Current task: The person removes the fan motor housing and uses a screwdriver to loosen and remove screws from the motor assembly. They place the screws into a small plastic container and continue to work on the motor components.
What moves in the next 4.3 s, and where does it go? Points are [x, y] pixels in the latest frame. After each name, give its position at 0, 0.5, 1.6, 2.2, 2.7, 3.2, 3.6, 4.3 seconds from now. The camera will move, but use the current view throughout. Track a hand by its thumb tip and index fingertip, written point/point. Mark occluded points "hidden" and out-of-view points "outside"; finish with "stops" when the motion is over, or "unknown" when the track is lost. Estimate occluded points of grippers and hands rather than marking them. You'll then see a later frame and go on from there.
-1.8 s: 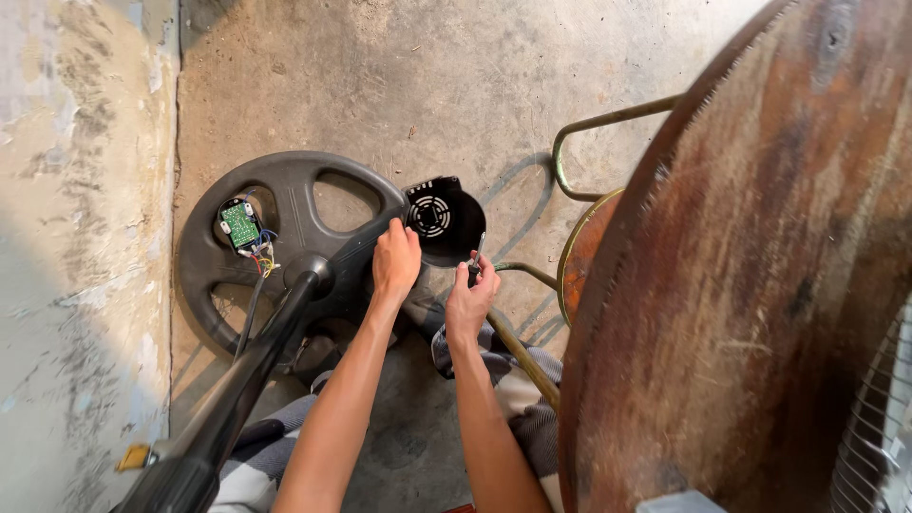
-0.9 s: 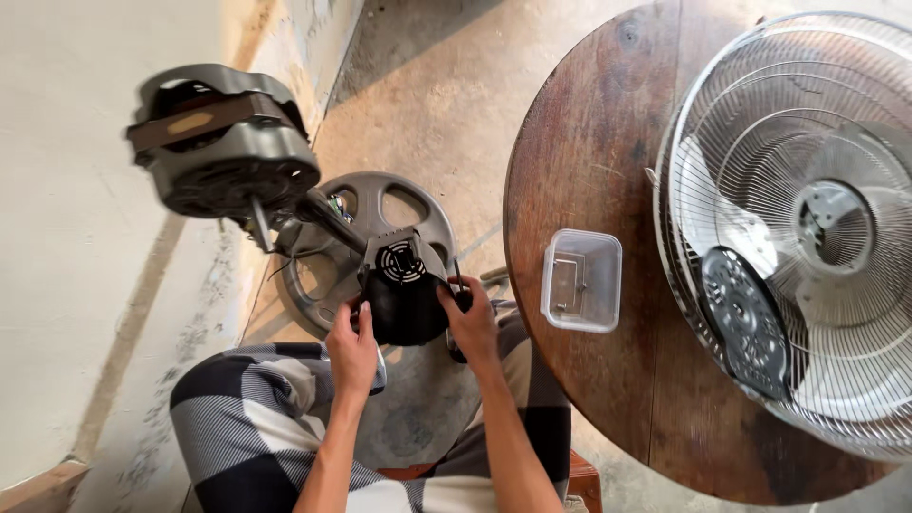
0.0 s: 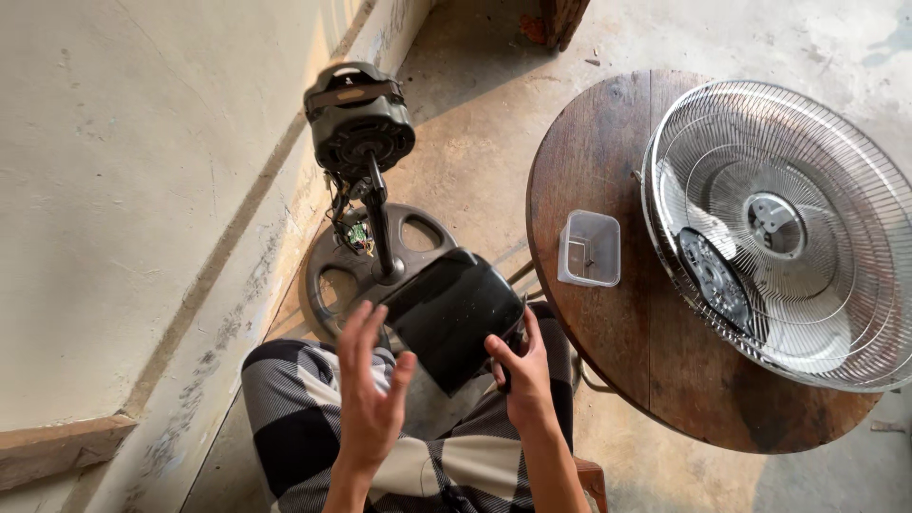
black plastic motor housing: [450, 319] [465, 361] [655, 315] [760, 291] [761, 283] [758, 277] [758, 255] [758, 255]
black-handled screwdriver: [516, 346] [558, 391] [752, 427] [786, 389] [790, 360] [779, 370] [757, 359] [690, 324]
left hand: [408, 357]/[381, 313] [454, 422]/[404, 345] [645, 358]/[611, 271] [795, 322]/[791, 245] [808, 297]/[822, 250] [708, 337]/[721, 275] [699, 310]/[692, 282] [639, 287]/[632, 253]
right hand: [489, 339]/[508, 305] [503, 411]/[546, 338] [691, 409]/[762, 365] [753, 373]/[788, 348] [772, 348]/[796, 331] [757, 352]/[787, 338] [739, 343]/[766, 325] [690, 334]/[709, 294]

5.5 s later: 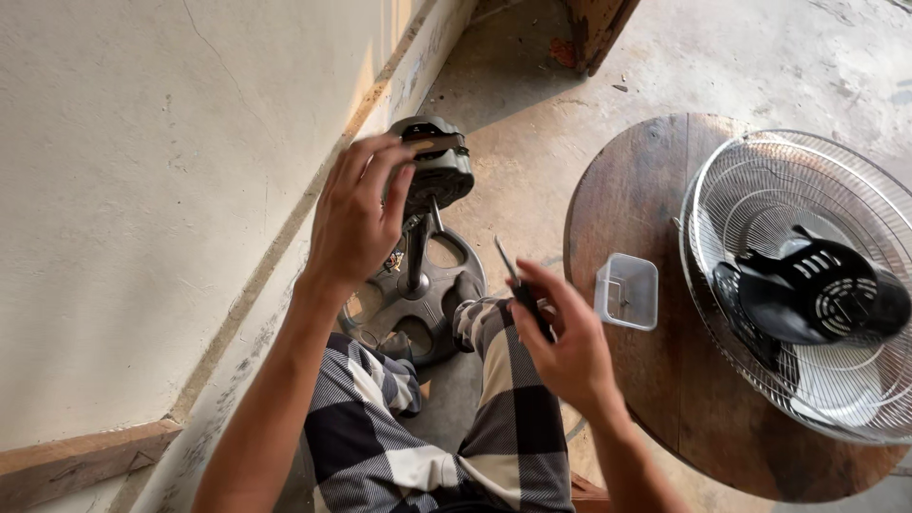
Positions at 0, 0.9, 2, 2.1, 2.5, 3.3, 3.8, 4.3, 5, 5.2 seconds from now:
black-handled screwdriver: [522, 289] [484, 171] [503, 178] [504, 178] [502, 195] [480, 201] [463, 219] [401, 237] [370, 222] [368, 217]
gray metal fan motor: [432, 162] [426, 146] [425, 147] [423, 145] [414, 145] [401, 155] [406, 155] [406, 155] [398, 153] [398, 150]
left hand: [410, 172]/[408, 158] [411, 118]/[429, 113] [454, 200]/[434, 121] [447, 198]/[435, 119] [414, 189]/[386, 119] [372, 189]/[336, 166] [461, 253]/[423, 227] [401, 263]/[391, 242] [364, 235]/[356, 224] [363, 231]/[356, 219]
right hand: [518, 305]/[520, 259] [481, 185]/[473, 154] [504, 196]/[491, 160] [506, 195]/[496, 157] [494, 203]/[493, 156] [477, 213]/[482, 190] [466, 224]/[470, 203] [478, 192]/[460, 183] [447, 177]/[436, 157] [448, 176]/[439, 157]

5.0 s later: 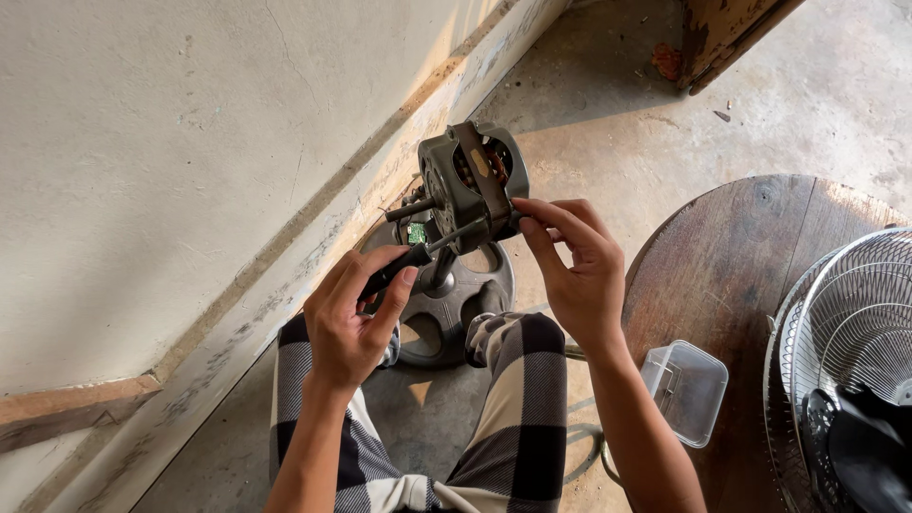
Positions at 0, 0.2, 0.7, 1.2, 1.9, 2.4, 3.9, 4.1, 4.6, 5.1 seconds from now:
black-handled screwdriver: [419, 255] [419, 250] [424, 249] [419, 246] [426, 240] [428, 242] [411, 236] [410, 231] stops
left hand: [408, 272]/[402, 253] [409, 267]/[404, 248] [417, 263]/[410, 253] [408, 250]/[411, 255] [424, 258]/[413, 236] [423, 264]/[422, 248] [418, 265]/[408, 228] [418, 264]/[407, 223] [421, 255]/[410, 215] [426, 256]/[412, 219]
right hand: [524, 225]/[519, 200] [526, 226]/[522, 201] [528, 229]/[525, 200] [530, 230]/[526, 201] [531, 231]/[530, 196] [525, 231]/[527, 191] [510, 242]/[520, 210] stops

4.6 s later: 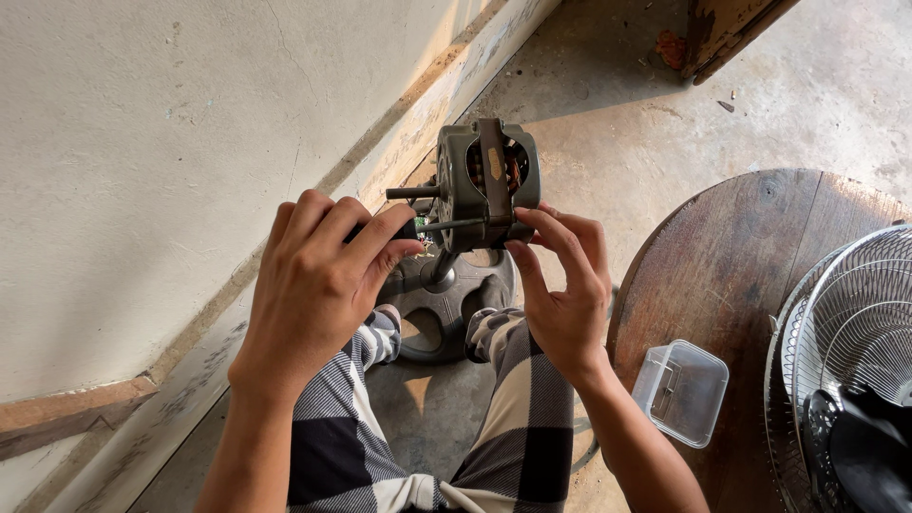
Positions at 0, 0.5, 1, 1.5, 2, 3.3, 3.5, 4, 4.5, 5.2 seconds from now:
black-handled screwdriver: [408, 229] [410, 230] [409, 227] [418, 225] [410, 229] [413, 228] [412, 231] [432, 225] [417, 228] [439, 225]
left hand: [418, 259]/[406, 218] [423, 260]/[408, 222] [417, 256]/[409, 215] [420, 248]/[414, 208] [422, 256]/[406, 213] [428, 256]/[412, 222] [435, 258]/[414, 219] [428, 257]/[420, 223] [444, 255]/[420, 208] [427, 248]/[425, 220]

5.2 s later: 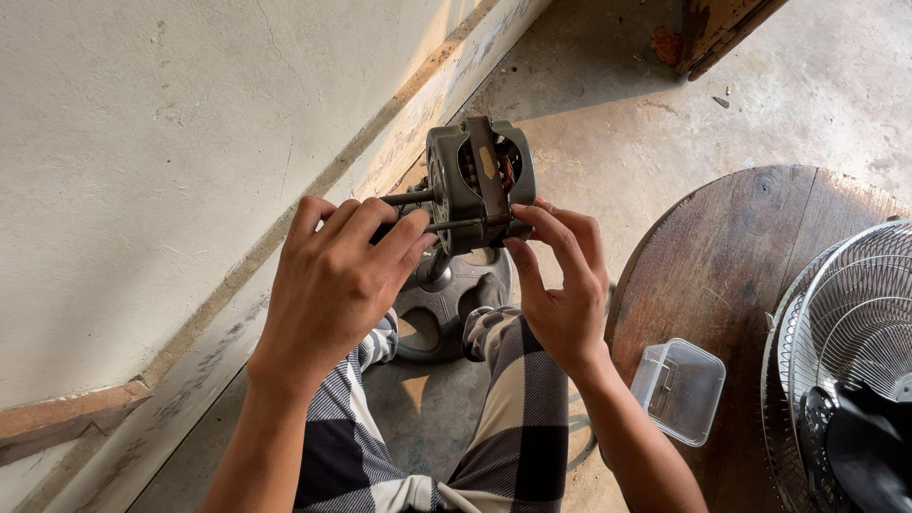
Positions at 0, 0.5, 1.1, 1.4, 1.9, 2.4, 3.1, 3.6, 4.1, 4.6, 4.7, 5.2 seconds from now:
black-handled screwdriver: [435, 227] [441, 226] [428, 250] [433, 247] [433, 257] [437, 254] [436, 254] [421, 247] [444, 230] [435, 231] stops
left hand: [423, 250]/[420, 222] [427, 244]/[417, 225] [469, 246]/[460, 228] [473, 236]/[474, 211] [471, 249]/[472, 222] [478, 240]/[473, 216] [475, 246]/[474, 215] [425, 254]/[413, 251] [435, 244]/[418, 235] [435, 249]/[422, 226] [429, 243]/[421, 228] [425, 246]/[424, 226]

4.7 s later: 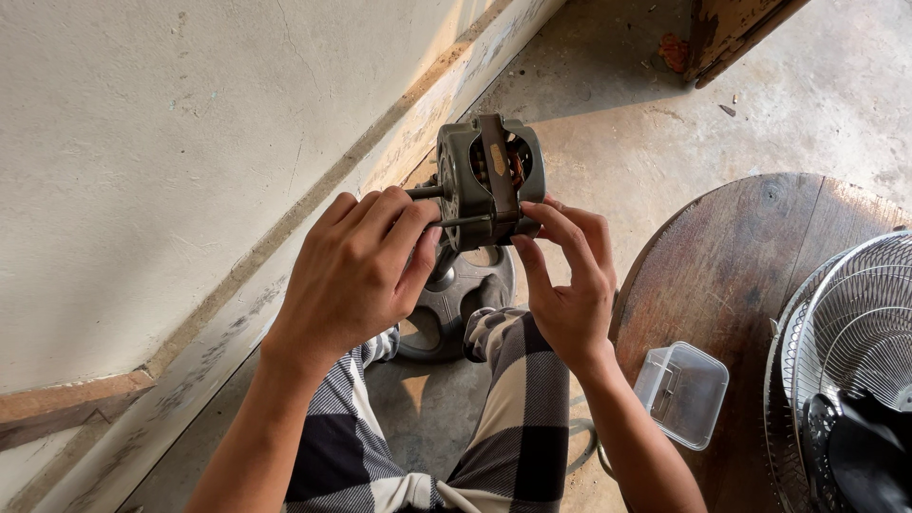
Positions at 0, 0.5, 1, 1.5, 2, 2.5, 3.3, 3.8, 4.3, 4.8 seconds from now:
black-handled screwdriver: [442, 224] [443, 222] [449, 221] [436, 223] [443, 222] [433, 225] [449, 219] [446, 221] [410, 221] [409, 222]

